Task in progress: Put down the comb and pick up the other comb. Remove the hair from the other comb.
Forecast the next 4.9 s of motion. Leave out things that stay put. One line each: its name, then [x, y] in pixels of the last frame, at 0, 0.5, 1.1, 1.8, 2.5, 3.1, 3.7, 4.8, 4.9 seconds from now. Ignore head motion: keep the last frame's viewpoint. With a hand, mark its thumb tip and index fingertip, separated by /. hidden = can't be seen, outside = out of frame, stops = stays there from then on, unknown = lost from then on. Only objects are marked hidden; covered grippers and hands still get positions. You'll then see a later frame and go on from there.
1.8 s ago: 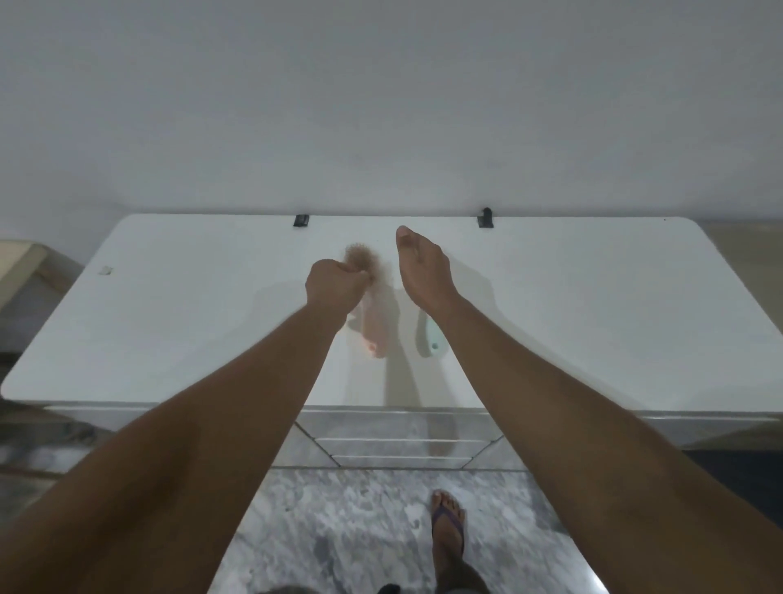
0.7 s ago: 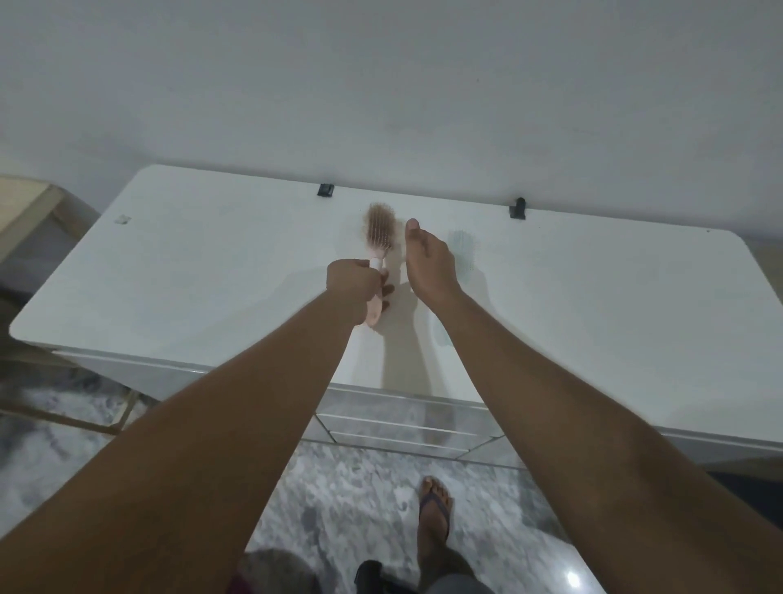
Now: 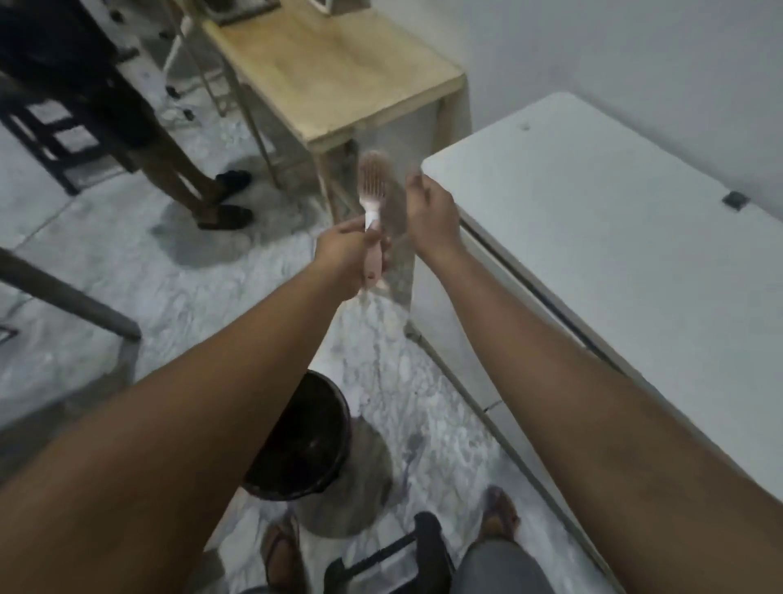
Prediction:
pink hairbrush: [372, 217] [247, 408] [277, 451] [271, 438] [276, 447] [264, 454] [279, 446] stops
left hand: [381, 232]/[381, 226] [257, 415]/[263, 411] [282, 458]/[283, 448] [276, 446]/[276, 437] [280, 459]/[280, 448] [269, 462]/[268, 454] [283, 457]/[285, 447] stops
right hand: [411, 168]/[398, 199] [252, 375]/[251, 367] [287, 431]/[286, 412] [282, 415]/[281, 417] [276, 428]/[278, 420] [302, 432]/[309, 412] [275, 413]/[275, 412] [276, 419]/[276, 417] [276, 410]/[276, 411]

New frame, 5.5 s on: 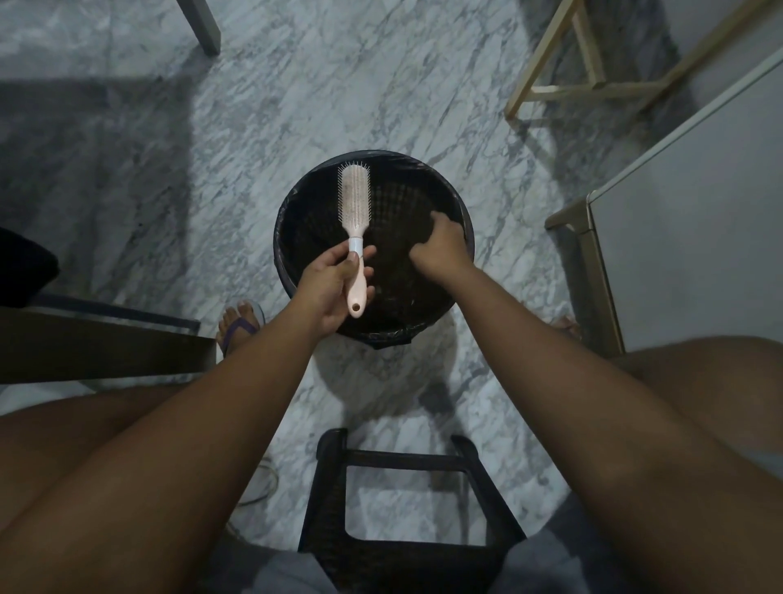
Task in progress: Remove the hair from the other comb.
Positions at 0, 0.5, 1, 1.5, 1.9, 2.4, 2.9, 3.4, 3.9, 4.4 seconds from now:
pink hairbrush: [355, 239] [370, 242] [365, 249] [357, 240] [373, 244] [378, 257] [361, 255] [370, 248] [372, 246] [356, 238]
left hand: [357, 259]/[360, 245] [370, 264]/[378, 241] [362, 271]/[371, 252] [356, 266]/[364, 245] [366, 270]/[375, 244] [376, 283]/[385, 260] [361, 279]/[370, 258] [369, 270]/[376, 248] [371, 270]/[379, 249] [357, 263]/[365, 242]
right hand: [415, 249]/[432, 218] [372, 201]/[383, 186] [398, 178]/[393, 185] [412, 221]/[426, 198] [387, 183]/[396, 171] [401, 189]/[396, 197] [416, 214]/[410, 200] [372, 232]/[390, 234] [379, 186]/[392, 193] [423, 189]/[426, 197]

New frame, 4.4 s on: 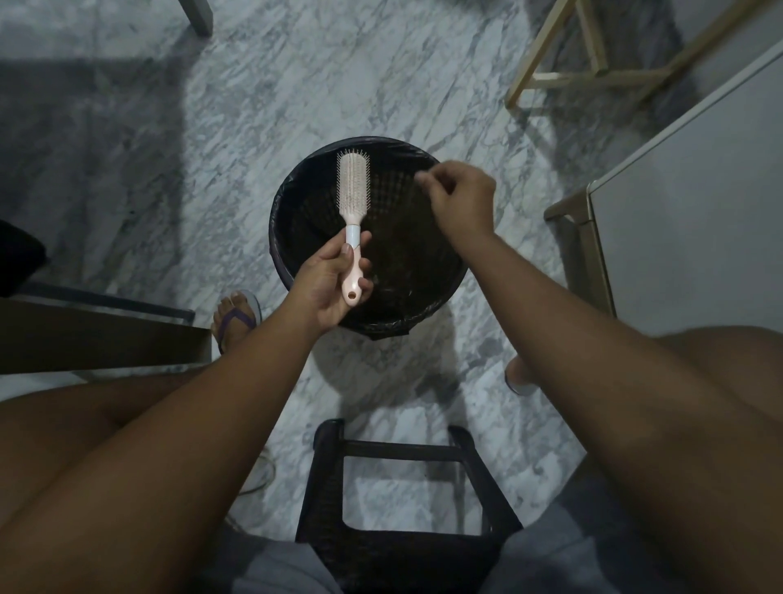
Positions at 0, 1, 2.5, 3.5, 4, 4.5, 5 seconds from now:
pink hairbrush: [354, 227] [346, 194] [364, 240] [382, 242] [373, 240] [354, 228] [366, 239]
left hand: [354, 252]/[362, 231] [347, 220]/[358, 197] [364, 265]/[372, 243] [376, 274]/[386, 246] [368, 268]/[379, 244] [354, 254]/[365, 231] [364, 264]/[374, 242]
right hand: [422, 176]/[425, 185] [409, 265]/[413, 255] [395, 176]/[394, 192] [407, 145]/[413, 162] [434, 181]/[421, 185] [411, 223]/[411, 231] [381, 197]/[391, 207]

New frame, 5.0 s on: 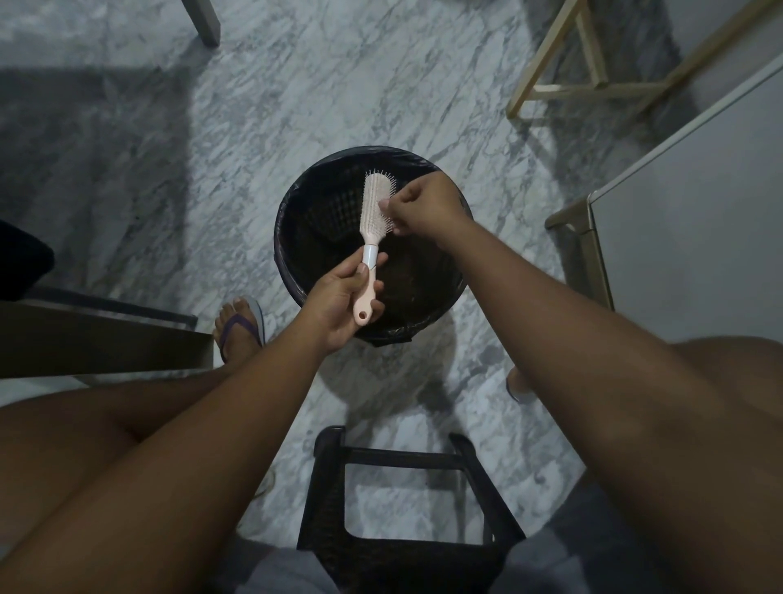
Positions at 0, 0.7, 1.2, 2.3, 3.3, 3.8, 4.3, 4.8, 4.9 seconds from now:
pink hairbrush: [371, 246] [367, 247] [367, 258] [368, 242] [368, 235] [370, 229] [354, 225] [378, 245] [378, 247]
left hand: [369, 271]/[378, 249] [366, 271]/[377, 247] [366, 285]/[377, 262] [369, 264]/[378, 239] [369, 260]/[378, 239] [369, 253]/[381, 233] [355, 250]/[365, 228] [377, 271]/[385, 246] [376, 272]/[384, 248]
right hand: [386, 206]/[396, 215] [367, 221]/[381, 225] [404, 172]/[405, 185] [365, 219]/[379, 209] [403, 218]/[413, 231] [385, 226]/[393, 200] [407, 211]/[403, 218] [374, 203]/[399, 216] [381, 204]/[397, 215]

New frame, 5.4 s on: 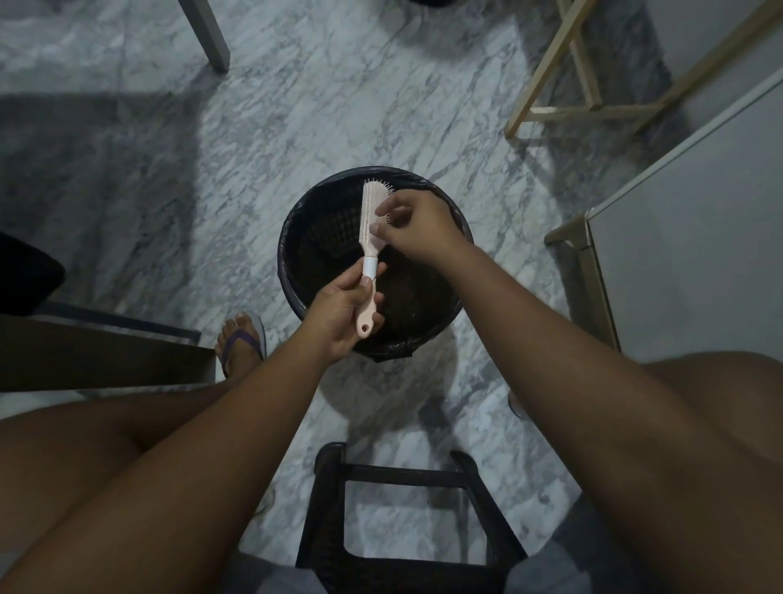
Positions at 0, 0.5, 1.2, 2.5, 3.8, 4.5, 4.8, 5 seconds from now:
right hand: [377, 226]/[383, 217] [387, 214]/[395, 222] [386, 218]/[397, 235] [362, 234]/[370, 217] [415, 192]/[416, 208] [416, 179]/[412, 194] [387, 188]/[397, 186] [408, 177]/[408, 192]

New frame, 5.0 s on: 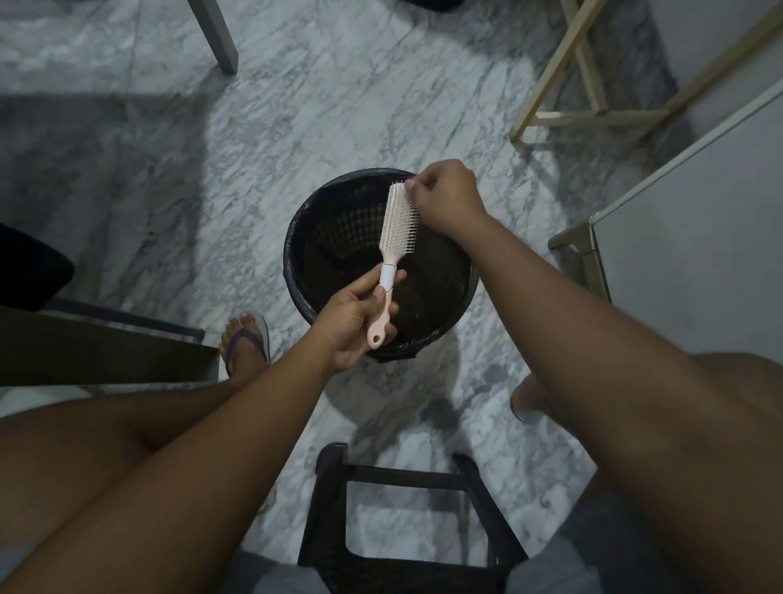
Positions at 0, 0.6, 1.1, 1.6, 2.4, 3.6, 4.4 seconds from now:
right hand: [414, 179]/[414, 194] [373, 238]/[381, 228] [411, 205]/[402, 211] [414, 182]/[426, 199] [377, 210]/[397, 203] [368, 213]/[388, 186] [395, 190]/[399, 195]

